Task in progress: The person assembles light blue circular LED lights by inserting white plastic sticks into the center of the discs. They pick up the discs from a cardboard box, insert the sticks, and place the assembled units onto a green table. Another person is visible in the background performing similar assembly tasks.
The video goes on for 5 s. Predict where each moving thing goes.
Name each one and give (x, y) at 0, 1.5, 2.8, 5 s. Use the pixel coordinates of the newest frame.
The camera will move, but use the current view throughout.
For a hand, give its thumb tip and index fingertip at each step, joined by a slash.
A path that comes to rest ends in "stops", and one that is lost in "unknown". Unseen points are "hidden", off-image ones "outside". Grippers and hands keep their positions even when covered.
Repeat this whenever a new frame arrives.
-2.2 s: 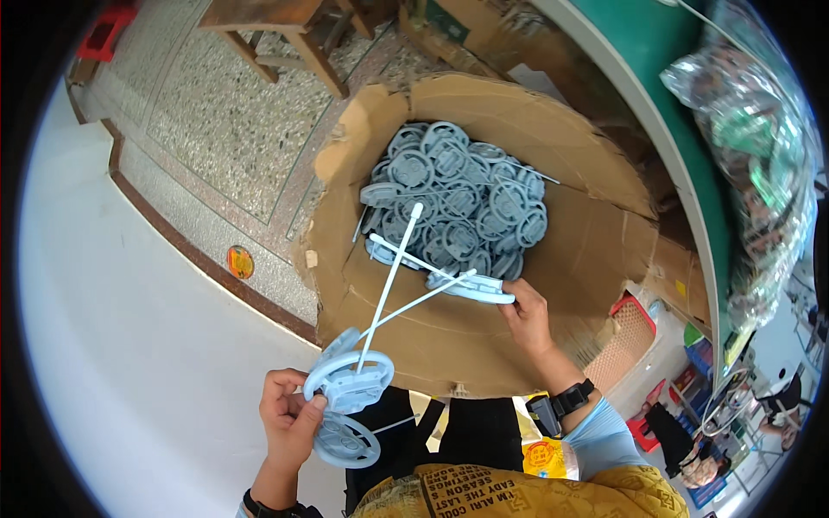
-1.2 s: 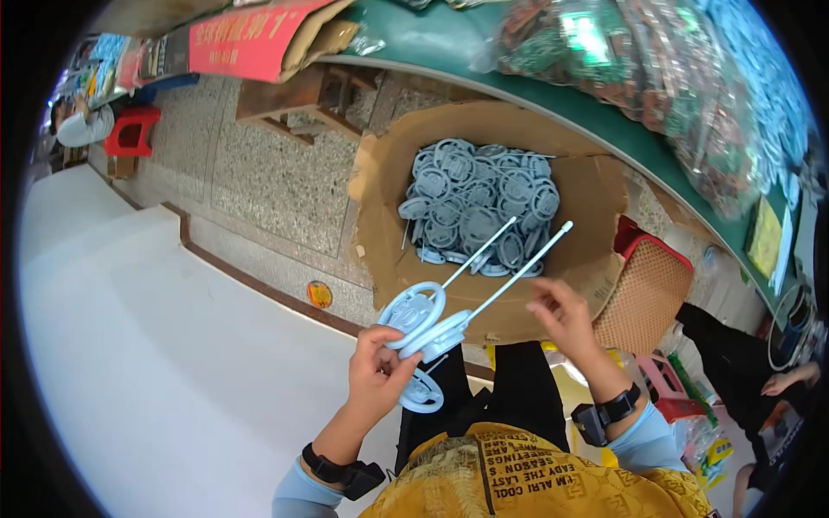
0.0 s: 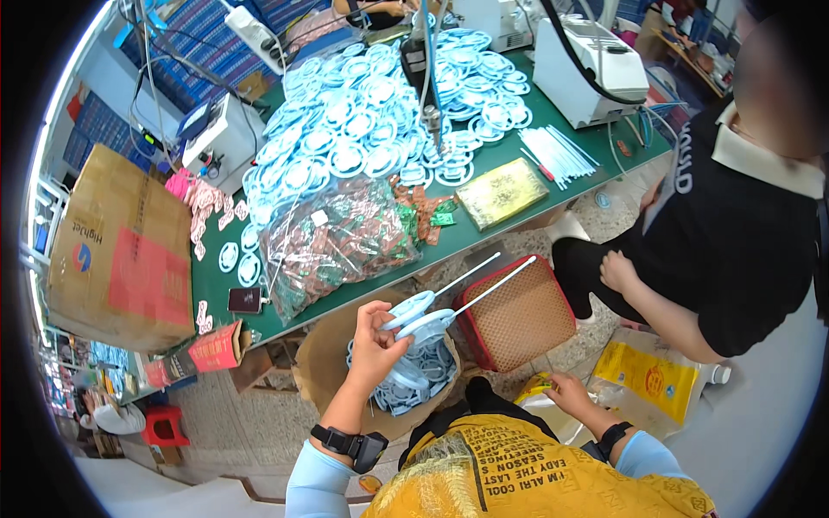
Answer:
pair of light blue wheel-shaped discs with sticks: (418, 319) (364, 333) (347, 311) (347, 311)
light blue wheel-shaped disc with stick: (407, 373) (363, 379) (363, 353) (378, 415)
left hand: (410, 338)/(387, 307) (357, 360)/(346, 332) (320, 312)/(315, 298) (347, 413)/(358, 415)
right hand: (546, 391)/(549, 381) (537, 445)/(545, 439) (558, 458)/(564, 452) (414, 446)/(410, 426)

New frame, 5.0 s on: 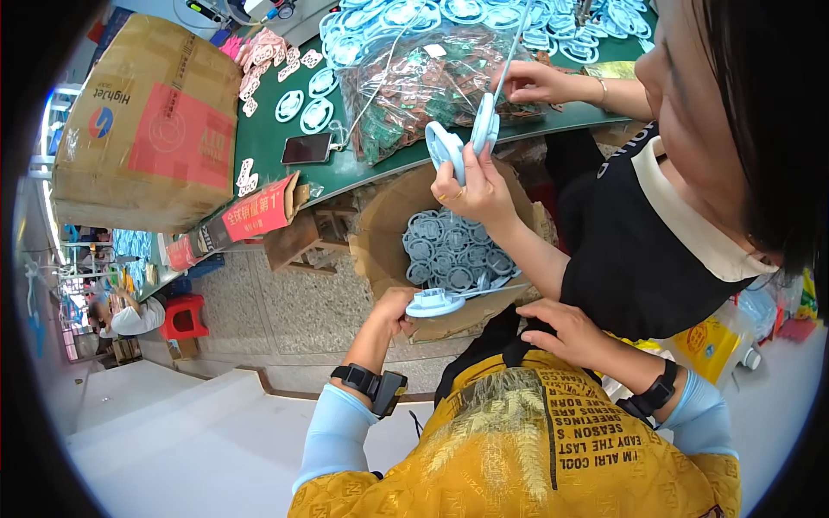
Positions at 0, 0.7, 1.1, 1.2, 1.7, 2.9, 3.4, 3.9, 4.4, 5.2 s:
light blue wheel-shaped disc with stick: (434, 303) (435, 307) (461, 290) (461, 290) (461, 290) hidden hidden hidden hidden hidden
light blue wheel-shaped disc with stick: hidden hidden hidden hidden hidden hidden (430, 271) (422, 272) (427, 285) (435, 293)
left hand: (418, 292)/(430, 295) (410, 298)/(418, 297) (419, 334)/(412, 326) (409, 330)/(390, 319) (422, 323)/(419, 327) (411, 332)/(406, 325) (413, 325)/(410, 324) (412, 334)/(391, 320) (412, 299)/(398, 274) (426, 295)/(437, 288)
right hand: (527, 336)/(523, 309) (536, 352)/(534, 335) (532, 350)/(531, 338) (524, 345)/(523, 334) (431, 233)/(430, 230) (427, 256)/(430, 245) (441, 274)/(441, 270) (446, 276)/(440, 268) (456, 290)/(448, 275) (466, 321)/(451, 294)

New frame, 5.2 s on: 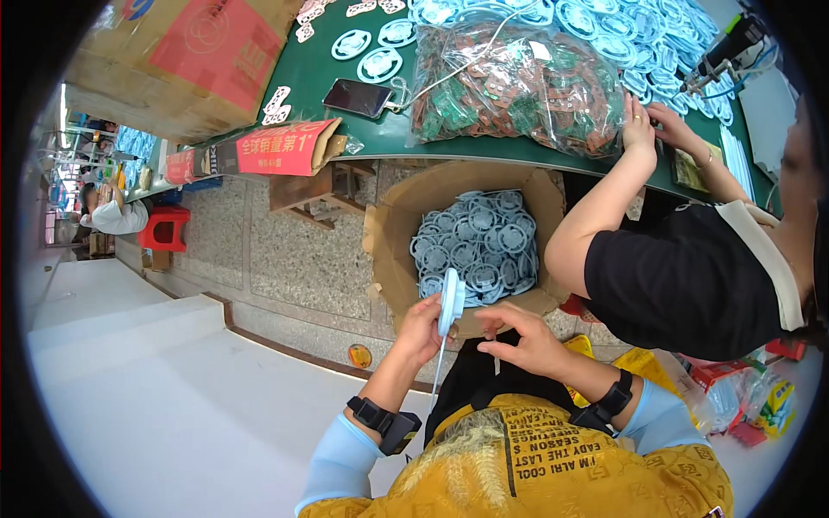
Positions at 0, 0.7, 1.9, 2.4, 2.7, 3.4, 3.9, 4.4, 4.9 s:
light blue wheel-shaped disc with stick: (451, 300) (437, 272) (425, 289) (423, 293) (429, 304) (389, 280) (379, 296) (370, 304) (369, 298)
left hand: (441, 299)/(454, 295) (432, 283)/(440, 286) (413, 302)/(421, 300) (412, 307)/(421, 304) (417, 317)/(428, 312) (376, 295)/(386, 288) (369, 313)/(379, 313) (359, 316)/(371, 315) (361, 312)/(369, 313)
right hand: (485, 349)/(479, 316) (537, 374)/(534, 350) (546, 334)/(542, 316) (552, 336)/(551, 323) (558, 337)/(557, 324) (532, 488)/(495, 490) unknown

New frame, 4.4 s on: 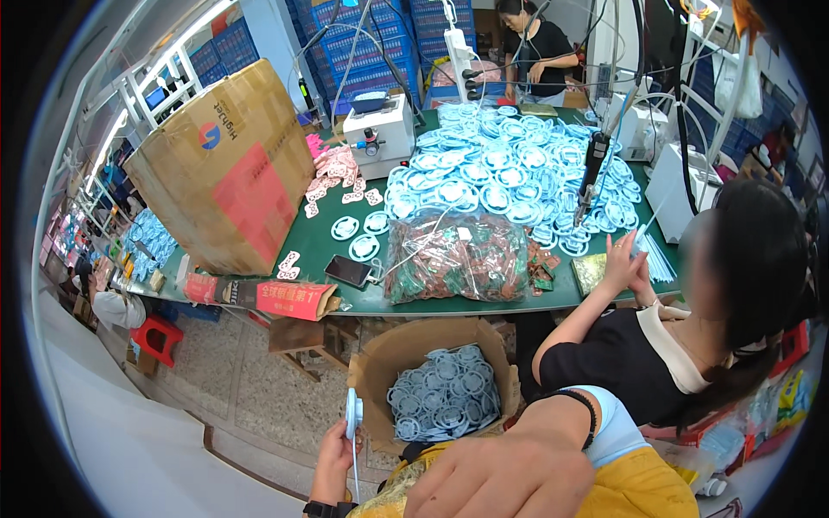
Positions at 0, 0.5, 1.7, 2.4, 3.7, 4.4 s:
light blue wheel-shaped disc with stick: (352, 412) (352, 407) (349, 406) (346, 406) (385, 406) (421, 418)
left hand: (344, 420)/(353, 420) (345, 417)/(352, 418) (343, 414)/(349, 415) (339, 413)/(346, 413) (381, 407)/(389, 406) (419, 416)/(428, 421)
right hand: outside outside outside outside (545, 511)/(542, 506) (557, 495)/(543, 485)

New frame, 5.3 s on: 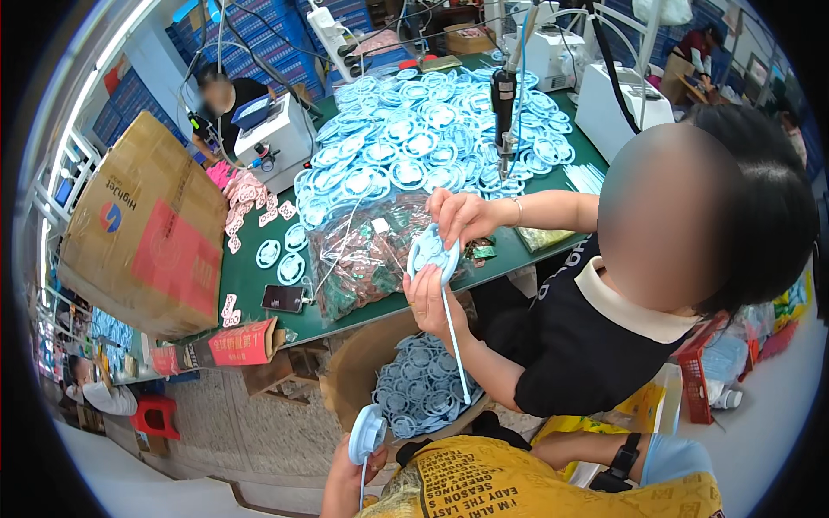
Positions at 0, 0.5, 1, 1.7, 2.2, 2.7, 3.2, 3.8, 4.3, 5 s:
light blue wheel-shaped disc with stick: (367, 433) (369, 429) (376, 427) (321, 390) (314, 396) (309, 392) (300, 387) (303, 389) (305, 396) (302, 405)
left hand: (364, 429)/(374, 433) (366, 426)/(385, 423) (372, 414)/(395, 417) (306, 416)/(291, 405) (291, 404)/(289, 394) (299, 396)/(308, 388) (301, 400)/(308, 396) (304, 401)/(312, 397) (301, 410)/(309, 405) (296, 420)/(304, 411)
right hand: (539, 473)/(534, 468) (541, 470)/(534, 463) (544, 467)/(540, 459) (546, 465)/(545, 456) (550, 461)/(549, 452) (543, 465)/(548, 455) (547, 467)/(551, 456) (544, 467)/(548, 457) (544, 459)/(544, 451) (537, 445)/(538, 437)

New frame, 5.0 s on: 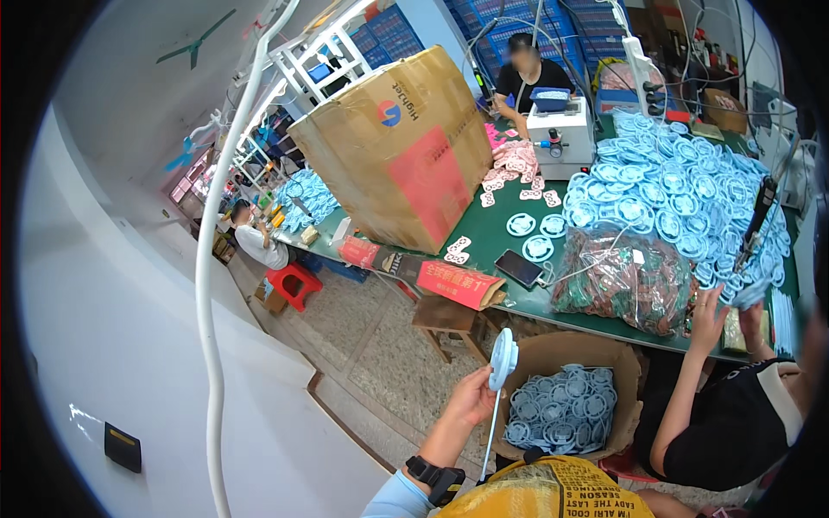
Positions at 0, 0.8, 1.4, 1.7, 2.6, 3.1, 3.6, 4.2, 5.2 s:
light blue wheel-shaped disc with stick: (503, 357) (503, 355) (500, 355) (500, 355) (491, 375) (483, 415) (454, 445) (474, 478) (479, 470)
left hand: (487, 366)/(499, 363) (491, 364)/(502, 368) (488, 364)/(499, 367) (489, 362)/(500, 365) (477, 371)/(489, 380) (473, 411)/(477, 417) (444, 444)/(447, 444) (464, 479)/(468, 480) (470, 471)/(473, 472)
right hand: (621, 509)/(623, 505) outside/(607, 517) outside/(607, 517) outside outside (562, 492)/(564, 492) (544, 444)/(547, 445) (549, 385)/(552, 384) (551, 419)/(553, 419)

